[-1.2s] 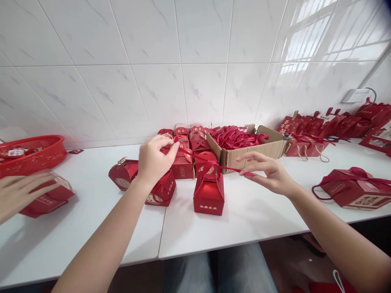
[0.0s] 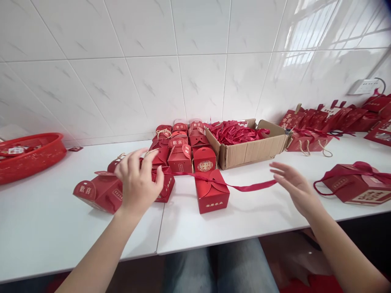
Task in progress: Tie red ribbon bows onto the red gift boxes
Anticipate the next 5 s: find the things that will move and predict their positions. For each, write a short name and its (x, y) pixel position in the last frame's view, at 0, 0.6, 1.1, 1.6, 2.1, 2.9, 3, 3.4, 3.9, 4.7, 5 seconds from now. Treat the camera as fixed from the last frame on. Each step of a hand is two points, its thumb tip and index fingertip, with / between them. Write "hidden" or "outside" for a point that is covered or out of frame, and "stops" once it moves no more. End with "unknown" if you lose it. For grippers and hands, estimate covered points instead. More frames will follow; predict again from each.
red satin ribbon: (213, 181) (212, 183) (213, 183) (213, 183) (215, 179) (216, 173) (218, 176) (219, 178) (210, 178) stops
left hand: (159, 169)/(161, 154) (205, 177)/(196, 172) (202, 177)/(193, 186) (201, 179)/(193, 185) (202, 179)/(206, 177) (211, 168)/(209, 171) (204, 167)/(202, 171) (204, 176)/(193, 188) (207, 179)/(205, 182) (210, 179)/(206, 177) (208, 176)/(205, 177)
right hand: (276, 175)/(273, 166) (217, 187)/(233, 193) (226, 181)/(234, 192) (231, 187)/(235, 195) (225, 180)/(219, 178) (219, 174)/(216, 176) (220, 172)/(217, 176) (221, 174)/(220, 178) (215, 179)/(214, 184) (212, 176)/(219, 188) (211, 176)/(219, 173)

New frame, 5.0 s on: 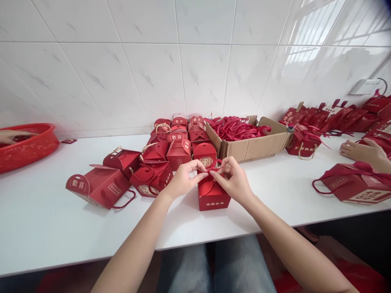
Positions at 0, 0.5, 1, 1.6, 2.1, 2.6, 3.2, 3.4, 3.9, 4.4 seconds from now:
red satin ribbon: (211, 172) (210, 174) (212, 175) (212, 170) (212, 178) (212, 179) (210, 178) (210, 179) (208, 182) (208, 178)
left hand: (208, 173)/(205, 173) (211, 178)/(210, 175) (209, 176)/(209, 175) (208, 173)/(207, 168) (208, 178)/(209, 178) (206, 177)/(209, 178) (205, 175)/(208, 173) (204, 175)/(206, 174) (201, 174)/(204, 176) (202, 178)/(204, 178)
right hand: (211, 173)/(219, 169) (211, 173)/(208, 174) (214, 176)/(211, 179) (211, 173)/(210, 181) (215, 177)/(211, 181) (221, 178)/(223, 180) (222, 180)/(213, 179) (228, 178)/(213, 178) (222, 181)/(208, 183) (218, 181)/(210, 177)

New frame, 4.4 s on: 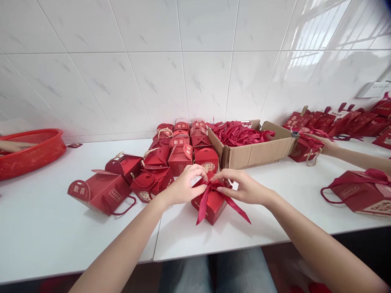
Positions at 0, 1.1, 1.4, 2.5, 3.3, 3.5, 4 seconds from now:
red satin ribbon: (211, 186) (214, 182) (211, 183) (207, 194) (213, 185) (217, 186) (221, 186)
left hand: (204, 185)/(206, 185) (208, 180)/(210, 179) (204, 180)/(207, 182) (207, 179)/(198, 189) (209, 178)/(195, 185) (216, 185)/(200, 190) (217, 190)/(208, 193)
right hand: (220, 189)/(212, 184) (220, 184)/(217, 182) (224, 186)/(216, 185) (225, 195)/(207, 194) (224, 187)/(212, 178) (222, 183)/(218, 175) (225, 180)/(229, 171)

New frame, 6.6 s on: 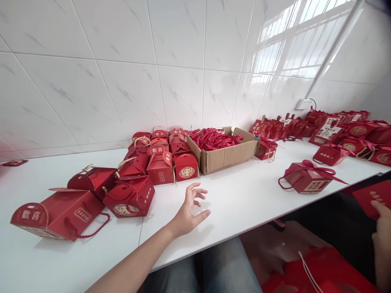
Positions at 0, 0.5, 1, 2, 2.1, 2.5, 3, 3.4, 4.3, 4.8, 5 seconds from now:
red gift box with gold lettering: hidden hidden hidden (210, 210) (209, 210) (210, 210) (210, 210) (214, 212) (326, 161) stops
red satin ribbon: hidden hidden hidden (211, 199) (211, 199) (211, 200) (212, 201) (217, 202) (336, 155) stops
left hand: (209, 211)/(200, 187) (207, 211)/(200, 187) (206, 210)/(206, 193) (209, 220)/(204, 184) (209, 220)/(204, 185) (210, 219)/(204, 186) (210, 221)/(204, 186) (211, 225)/(205, 185) (211, 210)/(206, 186) (211, 209)/(206, 187) (211, 206)/(206, 186)

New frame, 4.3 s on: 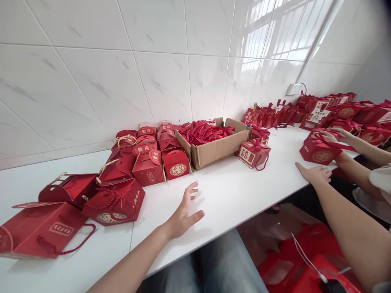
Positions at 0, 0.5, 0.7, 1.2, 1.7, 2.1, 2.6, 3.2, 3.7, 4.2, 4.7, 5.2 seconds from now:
red gift box with cord handles: (115, 203) (115, 203) (115, 203) (115, 203) (115, 203) (117, 210) (181, 222) (192, 210) (187, 208) (175, 212) stops
left hand: (204, 210)/(198, 184) (204, 209)/(199, 185) (203, 206)/(198, 184) (208, 215)/(202, 187) (105, 266)/(92, 262) (126, 217)/(77, 209) (171, 245)/(148, 208) (157, 243)/(158, 243) (190, 234)/(170, 203) (180, 229)/(160, 206) (182, 231)/(158, 206) (179, 232)/(138, 210)
right hand: (295, 162)/(321, 166) (298, 157)/(320, 147) (308, 153)/(332, 145) (300, 143)/(322, 129) (217, 218)/(211, 203) (218, 220)/(213, 204) (206, 227)/(207, 191) (194, 230)/(211, 191) (194, 209)/(199, 182) (203, 217)/(199, 212) (243, 244)/(236, 243) outside/(247, 287)

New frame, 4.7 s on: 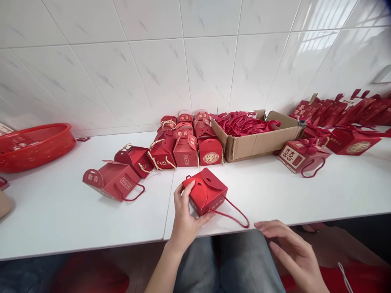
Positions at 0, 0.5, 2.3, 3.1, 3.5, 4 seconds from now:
red gift box with cord handles: (205, 191) (206, 190) (209, 195) (210, 184) stops
red satin ribbon: hidden hidden (276, 153) (232, 162) (227, 175) (228, 177)
left hand: (211, 209)/(193, 182) (208, 209)/(177, 181) (212, 224)/(182, 184) (196, 197)/(200, 180) (199, 172)/(207, 173) (209, 180)/(211, 174)
right hand: (273, 242)/(266, 238) outside/(275, 281) (260, 161)/(262, 162) (228, 156)/(235, 160) (224, 166)/(230, 167) (224, 168)/(229, 170)

